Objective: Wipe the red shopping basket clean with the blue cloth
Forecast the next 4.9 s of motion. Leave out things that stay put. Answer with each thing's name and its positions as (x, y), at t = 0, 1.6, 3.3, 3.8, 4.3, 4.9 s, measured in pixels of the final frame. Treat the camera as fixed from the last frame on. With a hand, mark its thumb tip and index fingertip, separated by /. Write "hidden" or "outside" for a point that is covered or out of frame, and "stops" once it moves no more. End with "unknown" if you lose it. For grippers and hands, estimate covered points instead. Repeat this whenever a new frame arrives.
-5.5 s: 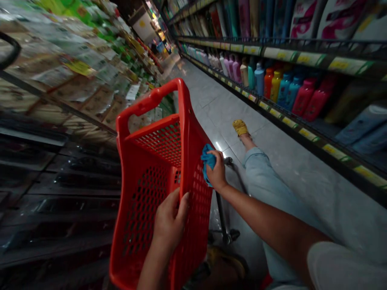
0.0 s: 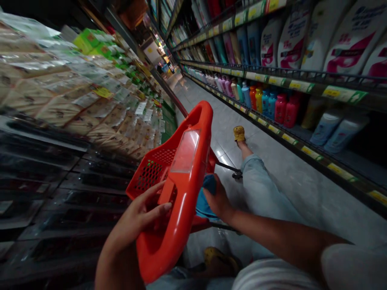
red shopping basket cart: (175, 173) (138, 195) hidden hidden (166, 176) (161, 177)
blue cloth: hidden (206, 150) (198, 158) (196, 164) (208, 195) (199, 176)
left hand: (172, 201)/(168, 182) (142, 242)/(138, 222) unknown

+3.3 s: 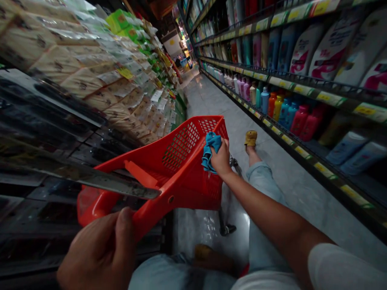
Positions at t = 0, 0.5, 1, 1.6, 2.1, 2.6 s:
red shopping basket cart: hidden hidden (178, 164) (173, 164) (170, 167) (171, 168)
blue cloth: (211, 152) (208, 158) (213, 193) (206, 171) (217, 137) (207, 189)
right hand: (210, 149)/(210, 140) (210, 159)/(209, 148) (212, 186)/(208, 176) (208, 167)/(211, 158) (219, 139)/(223, 130) (210, 180)/(214, 174)

